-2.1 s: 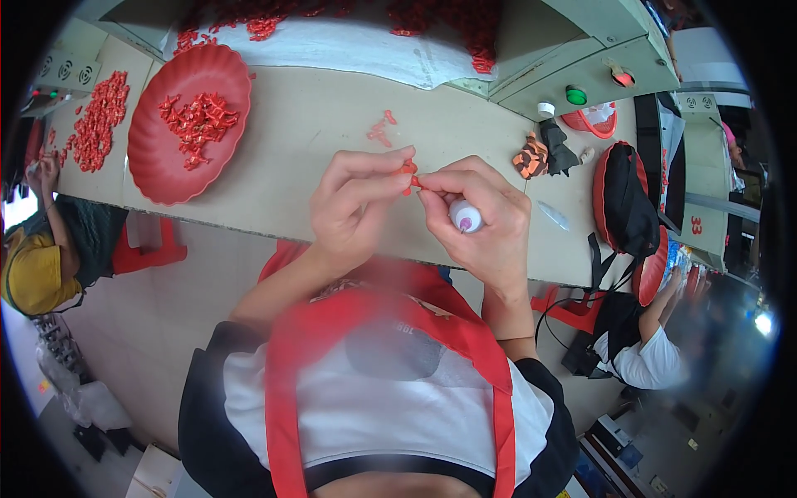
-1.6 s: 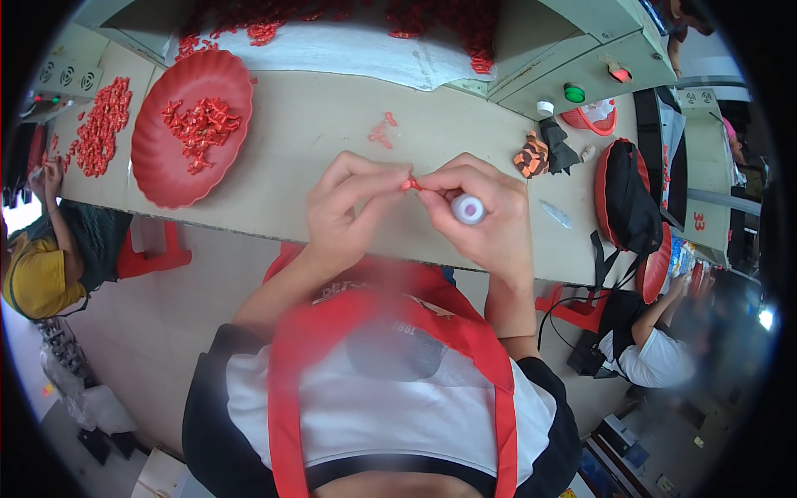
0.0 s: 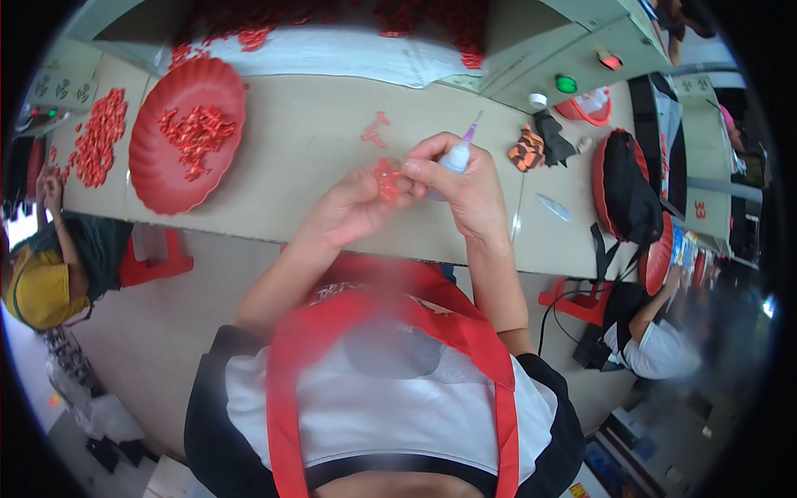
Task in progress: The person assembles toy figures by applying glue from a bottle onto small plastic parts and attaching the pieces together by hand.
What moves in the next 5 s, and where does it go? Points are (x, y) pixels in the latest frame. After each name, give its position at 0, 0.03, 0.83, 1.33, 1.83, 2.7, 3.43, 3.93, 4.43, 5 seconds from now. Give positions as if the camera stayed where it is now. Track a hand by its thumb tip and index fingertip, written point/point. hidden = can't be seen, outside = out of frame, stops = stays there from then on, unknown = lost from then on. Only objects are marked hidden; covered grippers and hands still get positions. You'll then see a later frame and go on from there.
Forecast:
white glue bottle with purple nozzle: (453, 162) (453, 162) (455, 205) (454, 218) (528, 171) (464, 225) (462, 226) (460, 226) (414, 144) (411, 106)
red plastic toy figure: (386, 182) (384, 180) (389, 164) (394, 178) (397, 166) (382, 156) (382, 159) (380, 160) (326, 152) (346, 160)
orange and black patterned cloth: (527, 149) (527, 149) (422, 157) (416, 171) (451, 153) stops
left hand: (368, 176)/(411, 173) (368, 176)/(410, 171) (387, 183)/(402, 158) (398, 199)/(387, 173) (402, 188)/(389, 164) (389, 173)/(373, 152) (390, 176)/(377, 154) (388, 178)/(373, 155) (337, 166)/(321, 150) (359, 174)/(342, 161)
right hand: (408, 161)/(410, 159) (408, 161)/(409, 159) (419, 190)/(415, 169) (416, 203)/(415, 185) (499, 163)/(510, 142) (431, 222)/(454, 195) (428, 221)/(450, 195) (428, 221)/(449, 195) (404, 145)/(402, 135) (398, 116)/(404, 111)

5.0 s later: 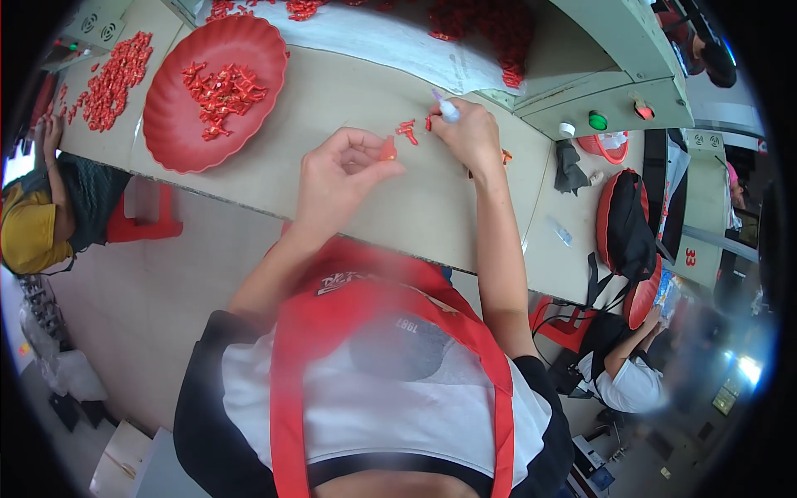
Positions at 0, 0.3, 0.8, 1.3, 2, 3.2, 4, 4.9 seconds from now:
white glue bottle with purple nozzle: (450, 112) (441, 105) (495, 169) (481, 196) (484, 190) (481, 175) (505, 132) (493, 130)
red plastic toy figure: (387, 149) (396, 150) (414, 152) (418, 159) (426, 166) (424, 159) (460, 114) (444, 114)
small red plastic toy limb: (428, 123) (432, 133) (441, 160) (434, 171) (439, 174) (438, 166) hidden hidden
left hand: (398, 166)/(382, 149) (402, 166)/(389, 148) (423, 172)/(404, 150) (419, 170)/(409, 145) (421, 175)/(414, 153) (422, 172)/(410, 151) (464, 122)/(455, 107) (452, 124)/(445, 110)
right hand: (436, 118)/(441, 115) (427, 121)/(442, 117) (453, 168)/(453, 157) (445, 180)/(452, 172) (447, 181)/(450, 176) (441, 171)/(442, 164) (472, 125)/(479, 123) (464, 126)/(464, 126)

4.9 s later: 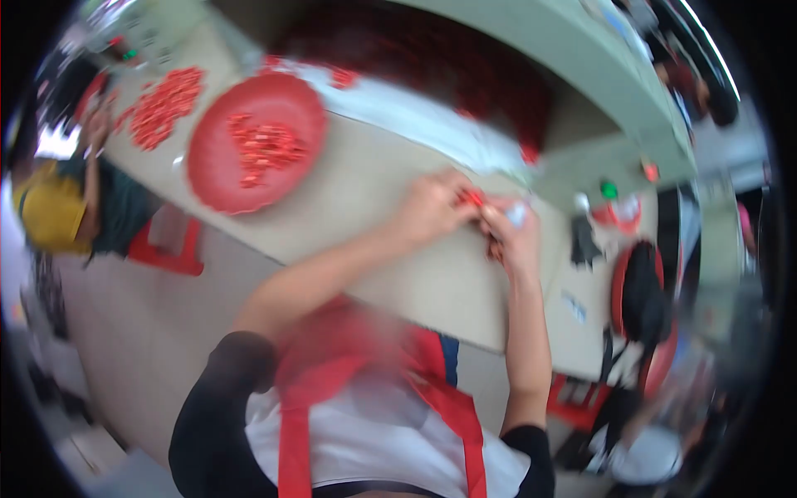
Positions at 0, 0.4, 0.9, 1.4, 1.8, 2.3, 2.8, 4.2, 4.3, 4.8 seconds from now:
white glue bottle with purple nozzle: (516, 214) (514, 228) (518, 225) (502, 221) (508, 225) (515, 223) (537, 226) (496, 222) stops
left hand: (478, 208)/(472, 194) (476, 220)/(469, 204) (477, 219)/(469, 202) (464, 215)/(457, 200) (471, 220)/(463, 204) (474, 220)/(465, 203) (476, 209)/(479, 207) (464, 215)/(460, 201) stops
right hand: (489, 210)/(488, 210) (489, 221)/(489, 216) (489, 219)/(487, 217) (479, 218)/(480, 215) (482, 221)/(482, 217) (487, 219)/(488, 216) (513, 212)/(511, 207) (480, 215)/(478, 205) stops

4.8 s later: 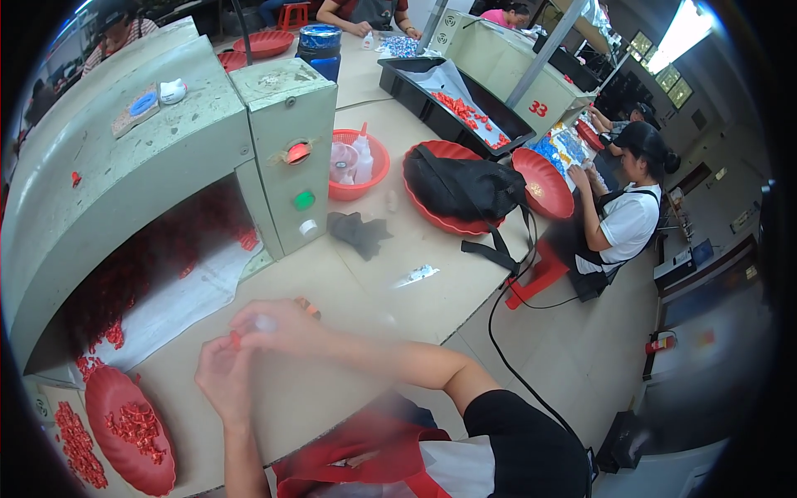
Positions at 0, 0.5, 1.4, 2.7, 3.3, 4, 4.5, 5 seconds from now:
white glue bottle with purple nozzle: (264, 324) (265, 323) (268, 324) (266, 323) (266, 323) (267, 320) (269, 318) (331, 263)
red plastic toy figure: (234, 339) (235, 337) (235, 338) (231, 340) (232, 340) (231, 339) (189, 354) hidden
left hand: (243, 344)/(232, 339) (242, 343)/(234, 340) (244, 346)/(232, 341) (238, 345)/(225, 340) (238, 346)/(227, 341) (238, 346)/(226, 340) (196, 361)/(185, 353) (277, 455)/(276, 449)
right hand: (246, 340)/(237, 325) (246, 341)/(239, 328) (248, 341)/(247, 337) stops

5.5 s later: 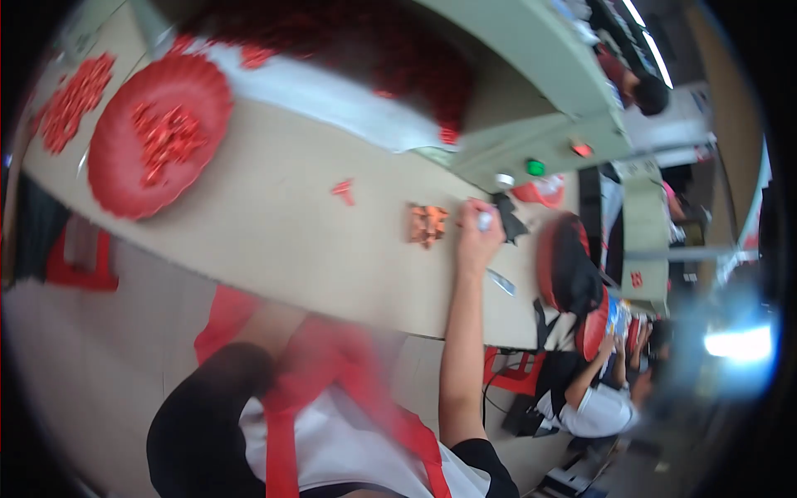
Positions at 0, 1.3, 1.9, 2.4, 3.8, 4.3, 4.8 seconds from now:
white glue bottle with purple nozzle: (483, 222) (426, 229) (469, 225) (429, 204) (436, 238) stops
orange and black patterned cloth: (426, 224) (407, 225) (448, 219) (467, 204) stops
left hand: (338, 395)/(341, 392) (308, 210)/(315, 201) (352, 69)/(344, 63) (377, 174)/(388, 166) (373, 170)/(384, 155) stops
right hand: (464, 201)/(464, 202) (415, 224)/(422, 212) (456, 211)/(463, 205) (397, 198)/(407, 167) (413, 231)/(442, 212) stops

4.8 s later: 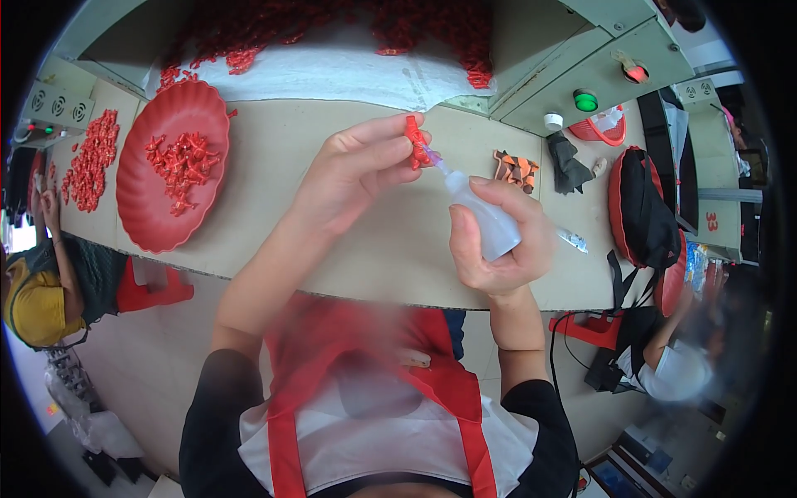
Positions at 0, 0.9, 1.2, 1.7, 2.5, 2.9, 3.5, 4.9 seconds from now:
white glue bottle with purple nozzle: (486, 219) (459, 104) (437, 25) (494, 125) (487, 187) (480, 201) (500, 205) (485, 176)
red plastic toy figure: (417, 142) (371, 96) (384, 103) (401, 116) (424, 142) (428, 148) (444, 156) (413, 168)
small red plastic toy part: hidden hidden hidden (444, 111) (440, 151) (440, 151) hidden hidden
left hand: (400, 142)/(418, 122) (352, 97)/(366, 82) (366, 99)/(381, 86) (381, 113)/(399, 98) (414, 153)/(423, 128) (418, 157)/(424, 137) (425, 160)/(435, 151) (401, 183)/(412, 158)
right hand: (454, 204)/(484, 185) (450, 95)/(458, 84) (431, 35)/(434, 24) (454, 114)/(453, 101) (435, 167)/(449, 158) (435, 164)/(452, 161) (449, 174)/(463, 171) (429, 190)/(439, 180)

